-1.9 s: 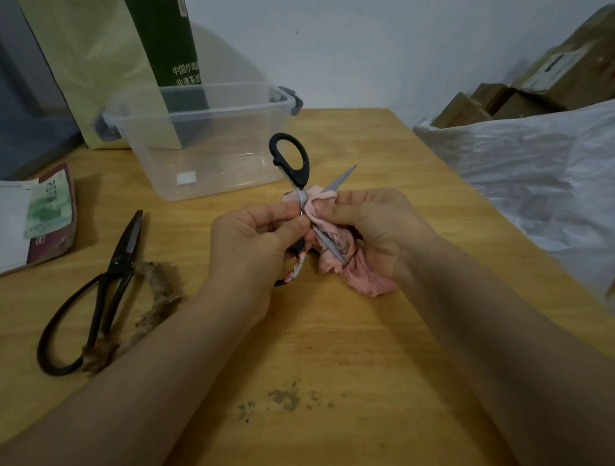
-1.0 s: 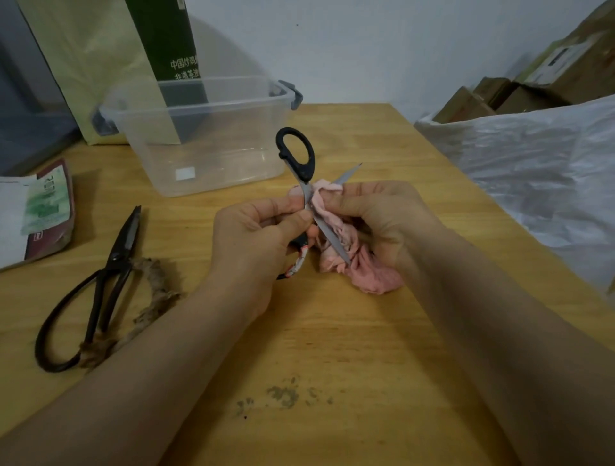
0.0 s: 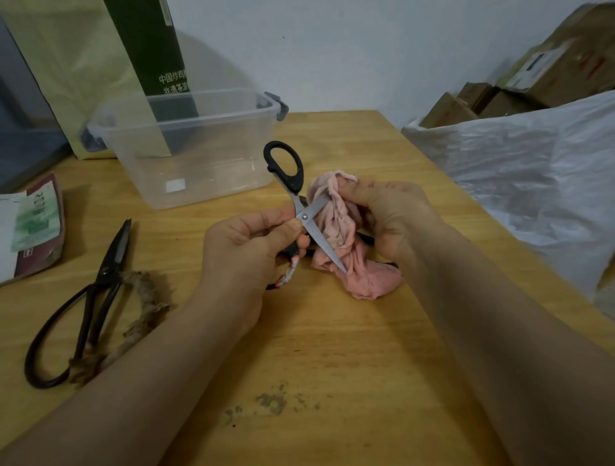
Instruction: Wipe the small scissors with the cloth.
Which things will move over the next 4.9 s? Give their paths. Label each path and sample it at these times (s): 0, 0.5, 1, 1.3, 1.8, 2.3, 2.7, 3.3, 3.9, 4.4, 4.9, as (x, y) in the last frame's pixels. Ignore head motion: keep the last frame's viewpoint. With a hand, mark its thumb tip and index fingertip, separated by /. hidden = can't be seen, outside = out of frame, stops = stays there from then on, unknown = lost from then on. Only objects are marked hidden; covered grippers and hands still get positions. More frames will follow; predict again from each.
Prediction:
small black scissors with red-and-white wrapped handle: (304, 216) (298, 214) (302, 216) (284, 205) (274, 203) (271, 190) (284, 189) (291, 195) (300, 203) (303, 210) (281, 211)
pink cloth: (347, 238) (344, 237) (351, 228) (359, 222) (357, 243) (351, 217) (321, 215) (323, 239) (326, 227) (338, 219) (334, 231)
left hand: (299, 224)/(304, 214) (294, 220)/(302, 213) (293, 221)/(301, 216) (278, 211)/(285, 208) (270, 210)/(276, 207) (265, 199)/(270, 189) (277, 199)/(283, 185) (288, 209)/(289, 192) (294, 212)/(301, 202) (296, 215)/(302, 207) (276, 233)/(284, 211)
right hand: (325, 182)/(330, 190) (316, 191)/(319, 197) (342, 169)/(349, 177) (370, 182)/(362, 161) (366, 183)/(347, 172) (366, 160)/(357, 153) (325, 177)/(315, 172) (293, 203)/(290, 202) (310, 182)/(305, 188) (333, 175)/(334, 181) (314, 181)/(304, 176)

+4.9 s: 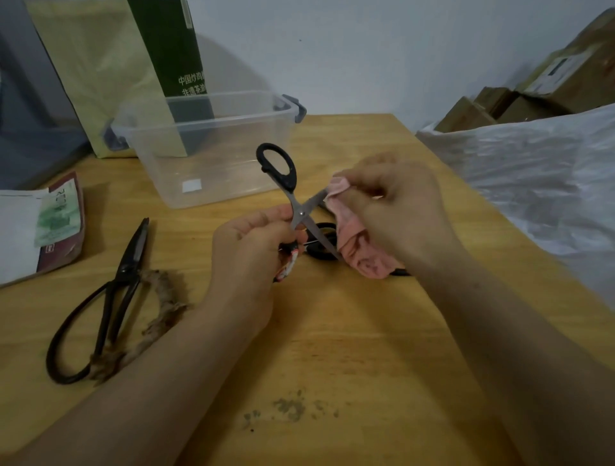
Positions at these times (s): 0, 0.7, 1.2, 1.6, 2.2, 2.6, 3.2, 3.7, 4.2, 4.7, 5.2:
small black scissors with red-and-white wrapped handle: (301, 213) (306, 219) (305, 219) (306, 224) (306, 227) (306, 223) (307, 221) (310, 217) (309, 219) (305, 216) (306, 209)
pink cloth: (356, 235) (346, 263) (340, 259) (347, 263) (344, 264) (351, 253) (346, 257) (339, 261) (337, 263) (342, 257) (348, 254)
left hand: (295, 236)/(304, 214) (301, 246)/(311, 220) (302, 247)/(316, 224) (297, 250)/(312, 231) (302, 254)/(318, 232) (302, 250)/(316, 228) (303, 226)/(309, 222) (307, 225)/(311, 218) (305, 224)/(310, 217) (309, 223)/(311, 222) (307, 221)/(308, 218)
right hand: (335, 184)/(324, 179) (309, 232)/(309, 236) (301, 218)/(303, 215) (313, 228)/(312, 225) (301, 239)/(301, 233) (311, 218)/(313, 216) (313, 228)/(320, 222) (308, 235)/(323, 224) (312, 231)/(323, 230) (312, 226)/(320, 218) (316, 224)/(327, 215)

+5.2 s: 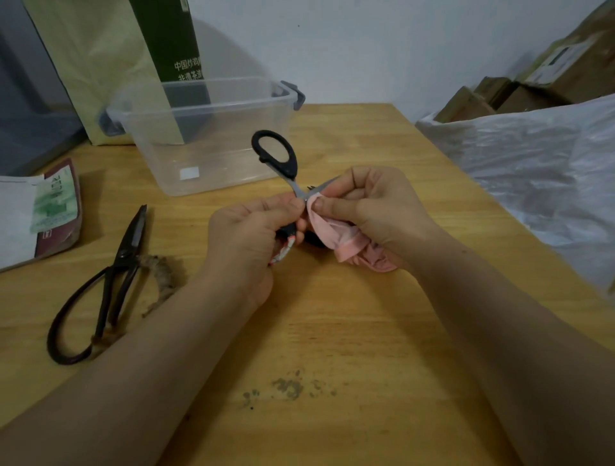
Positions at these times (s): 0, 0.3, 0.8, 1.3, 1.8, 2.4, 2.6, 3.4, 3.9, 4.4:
small black scissors with red-and-white wrapped handle: (304, 196) (287, 190) (238, 166) (271, 175) (289, 188) (296, 182) (307, 185) (289, 178) (289, 158) (298, 176)
pink cloth: (346, 239) (347, 240) (356, 236) (346, 235) (355, 204) (331, 222) (334, 228) (334, 234) (334, 234) (363, 190)
left hand: (305, 208)/(306, 205) (285, 196)/(288, 193) (238, 171)/(238, 172) (267, 181)/(270, 177) (284, 208)/(288, 190) (295, 200)/(303, 181) (308, 213)/(323, 192) (268, 202)/(283, 178) (269, 166)/(277, 175) (275, 176)/(288, 180)
right hand: (314, 210)/(325, 201) (313, 217)/(326, 205) (335, 210)/(351, 201) (326, 207)/(331, 198) (340, 165)/(341, 145) (308, 183)/(303, 171) (308, 188)/(315, 185) (359, 143)/(333, 179) (338, 185)/(323, 192) (362, 154)/(370, 121)

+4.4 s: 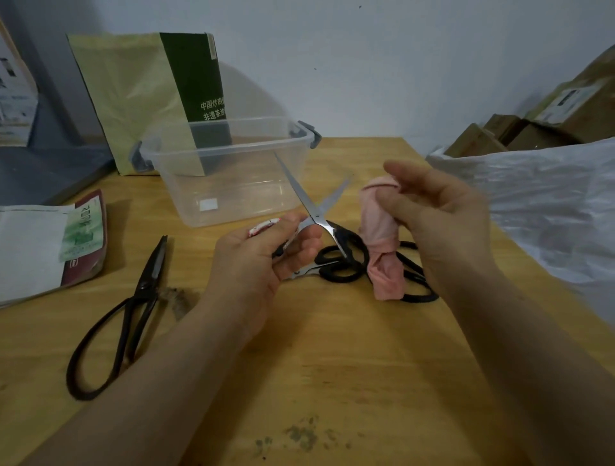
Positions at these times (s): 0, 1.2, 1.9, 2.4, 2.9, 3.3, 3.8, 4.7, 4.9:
small black scissors with red-and-white wrapped handle: (316, 216) (329, 224) (318, 225) (328, 225) (326, 224) (325, 230) (330, 235) (336, 221) (340, 222)
pink cloth: (381, 236) (374, 278) (359, 293) (375, 296) (383, 271) (394, 297) (388, 291) (378, 291) (376, 270)
left hand: (294, 216)/(306, 219) (305, 221)/(323, 229) (296, 219)/(317, 227) (310, 221)/(333, 231) (299, 223)/(318, 231) (298, 222)/(316, 235) (305, 225)/(318, 238) (312, 225)/(333, 229) (308, 222)/(330, 228)
right hand: (378, 196)/(386, 167) (331, 223)/(336, 218) (316, 233)/(309, 234) (327, 218)/(327, 218) (354, 204)/(356, 206) (328, 249)/(332, 247) (335, 258)/(339, 257) (335, 211)/(338, 215) (353, 201)/(355, 207)

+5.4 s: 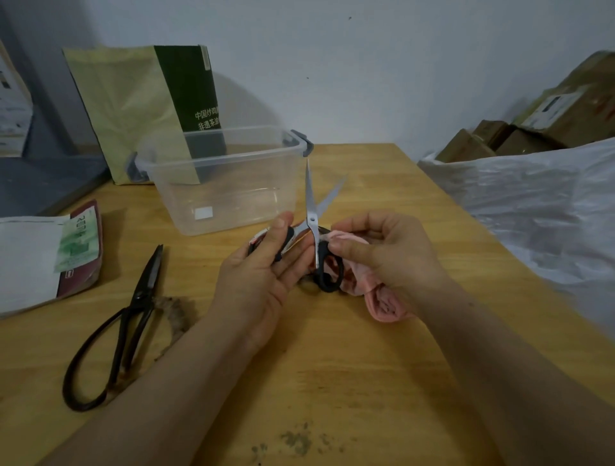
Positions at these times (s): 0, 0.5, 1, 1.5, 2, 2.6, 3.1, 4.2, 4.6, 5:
small black scissors with red-and-white wrapped handle: (312, 221) (311, 238) (325, 248) (322, 250) (342, 260) (290, 220) (296, 219) (302, 219) (264, 207) (286, 213)
pink cloth: (365, 278) (377, 264) (362, 280) (372, 287) (391, 265) (377, 276) (366, 283) (366, 284) (366, 268) (358, 276)
left hand: (286, 220)/(297, 218) (303, 247)/(295, 227) (319, 258)/(313, 238) (317, 253)/(309, 237) (333, 268)/(328, 248) (278, 230)/(275, 214) (287, 232)/(284, 215) (367, 267)/(327, 197) (277, 262)/(301, 207) (284, 274)/(323, 221)
right hand: (328, 247)/(332, 232) (352, 215)/(349, 201) (325, 232)/(327, 233) (322, 242)/(321, 239) (378, 190)/(381, 190) (341, 222)/(344, 215) (324, 245)/(321, 236) (319, 241)/(323, 241) (340, 217)/(338, 222) (328, 228)/(322, 212)

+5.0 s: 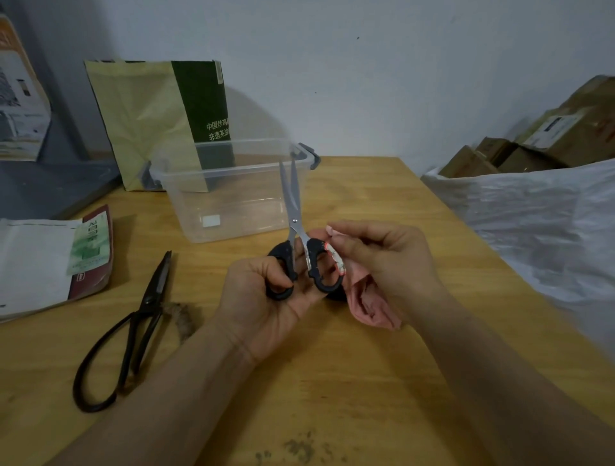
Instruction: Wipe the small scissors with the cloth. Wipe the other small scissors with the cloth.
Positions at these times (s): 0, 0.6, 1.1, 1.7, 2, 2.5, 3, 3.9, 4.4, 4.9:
small black scissors with red-and-white wrapped handle: (295, 225) (325, 248) (353, 264) (133, 287) (132, 302) stops
pink cloth: (363, 288) (371, 299) (384, 261) (372, 280) (391, 269) (403, 287) (395, 296) (393, 312) (396, 301) (363, 283)
small scissors with plain black handles: (329, 294) (329, 294) (329, 294) (329, 294) (329, 294) (352, 284) (392, 199) (331, 247) (288, 251) (331, 273)
left hand: (291, 284)/(330, 233) (329, 252)/(357, 264) (356, 281)/(373, 289) (154, 307)/(118, 287) (240, 274)/(224, 243) (368, 295)/(344, 262) (374, 240)/(357, 174) (318, 254)/(322, 253) (297, 249)/(304, 248) (334, 286)/(335, 273)
right hand: (335, 241)/(329, 225) (328, 244)/(327, 229) (391, 199)/(398, 188) (351, 232)/(360, 226) (389, 218)/(398, 208) (396, 228)/(398, 225) (366, 211)/(352, 239) (348, 269)/(343, 265) (357, 244)/(366, 255) (338, 253)/(336, 232)

